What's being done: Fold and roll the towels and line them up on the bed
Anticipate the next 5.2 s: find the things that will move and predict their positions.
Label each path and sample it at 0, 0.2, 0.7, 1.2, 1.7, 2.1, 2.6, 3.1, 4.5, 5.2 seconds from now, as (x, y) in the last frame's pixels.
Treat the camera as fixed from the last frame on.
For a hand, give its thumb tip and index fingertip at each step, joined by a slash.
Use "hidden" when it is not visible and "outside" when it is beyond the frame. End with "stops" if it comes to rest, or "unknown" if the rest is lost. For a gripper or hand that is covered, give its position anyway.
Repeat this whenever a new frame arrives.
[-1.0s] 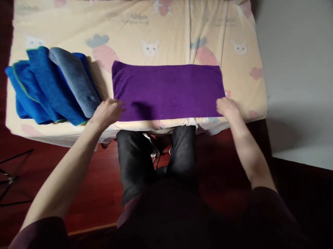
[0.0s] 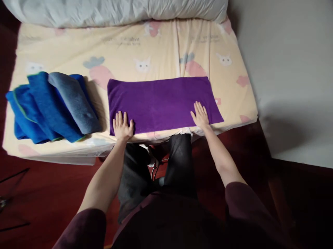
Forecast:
purple towel: (162, 105) (166, 105) (171, 105) (171, 106) (171, 105) (165, 106) (160, 110) (156, 108) (165, 105) (165, 105)
left hand: (133, 122)/(126, 112) (125, 124)/(117, 116) (118, 119)/(113, 112) (114, 84)/(114, 82) (135, 96)/(133, 88) (116, 90)/(110, 81) (128, 91)/(122, 84) (130, 91)/(122, 83) (125, 128)/(118, 121) (136, 158)/(131, 147)
right hand: (192, 112)/(194, 103) (205, 111)/(209, 103) (205, 112)/(210, 102) (204, 112)/(209, 101) (205, 111)/(209, 102) (206, 112)/(209, 103) (147, 99)/(145, 86) (196, 87)/(198, 79) (216, 114)/(214, 108) (182, 160)/(176, 166)

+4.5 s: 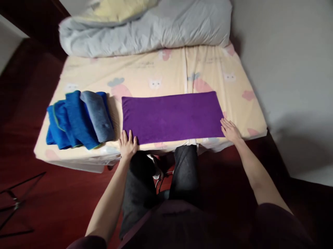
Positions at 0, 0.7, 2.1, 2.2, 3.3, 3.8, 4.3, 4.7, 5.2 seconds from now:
purple towel: (173, 118) (173, 118) (173, 118) (173, 118) (171, 116) (169, 115) (172, 115) (175, 114) (181, 109)
left hand: (135, 138)/(129, 131) (143, 167)/(138, 156) (142, 163)/(140, 154) (146, 152)/(147, 143) (170, 95)/(170, 95) (169, 92)/(169, 89) (168, 86)/(170, 83) (168, 77)/(170, 75) (138, 34)/(138, 32)
right hand: (222, 126)/(220, 120) (187, 173)/(182, 179) (174, 142)/(175, 143) (175, 140)/(174, 143) (176, 140)/(171, 140) (174, 140)/(170, 141) unknown

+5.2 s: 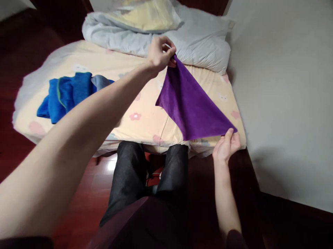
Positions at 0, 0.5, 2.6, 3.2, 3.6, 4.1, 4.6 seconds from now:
purple towel: (194, 107) (197, 57) (161, 89) (160, 114) (159, 119) (159, 118) (161, 122)
left hand: (174, 49)/(175, 49) outside (123, 89)/(119, 84) (136, 127)/(133, 126) (133, 136)/(129, 135) (139, 118)/(135, 115) (141, 98)/(140, 94)
right hand: (232, 128)/(228, 137) (312, 50)/(297, 47) (196, 106)/(202, 102) (182, 133)/(188, 132) (182, 140)/(190, 139) (181, 128)/(186, 126) (180, 104)/(184, 103)

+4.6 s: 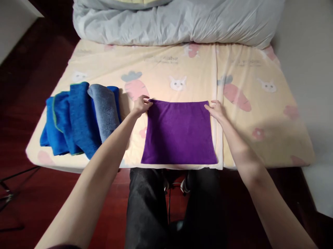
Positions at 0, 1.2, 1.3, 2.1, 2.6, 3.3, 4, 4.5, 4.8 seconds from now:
left hand: (152, 104)/(150, 99) (167, 116)/(163, 104) (168, 122)/(166, 110) (155, 160)/(151, 146) (146, 165)/(147, 154) (145, 161)/(151, 154) (138, 164)/(142, 159) (142, 166)/(148, 157) (140, 163)/(146, 155)
right hand: (203, 105)/(209, 102) (189, 119)/(191, 106) (186, 127)/(187, 114) (209, 157)/(210, 145) (216, 169)/(212, 158) (212, 164)/(207, 156) (217, 167)/(212, 163) (212, 164)/(205, 157) (212, 161)/(207, 156)

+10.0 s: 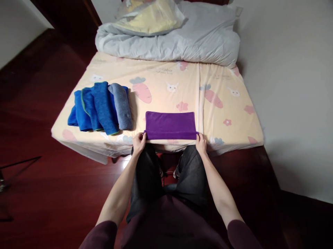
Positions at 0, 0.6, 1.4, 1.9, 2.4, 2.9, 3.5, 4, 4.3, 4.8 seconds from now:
left hand: (145, 133)/(145, 134) (144, 133)/(144, 134) (146, 133)/(145, 135) (145, 134)/(144, 134) (155, 139)/(155, 131) (148, 139)/(154, 130) (146, 138)/(148, 130) (147, 138)/(148, 133) (146, 137)/(147, 132) (143, 134)/(143, 130)
right hand: (197, 135)/(196, 134) (195, 134)/(195, 134) (194, 132)/(195, 132) (195, 133)/(196, 131) (188, 137)/(188, 132) (192, 136)/(188, 130) (193, 137)/(191, 132) (192, 138)/(191, 132) (192, 137)/(192, 134) (193, 135)/(195, 132)

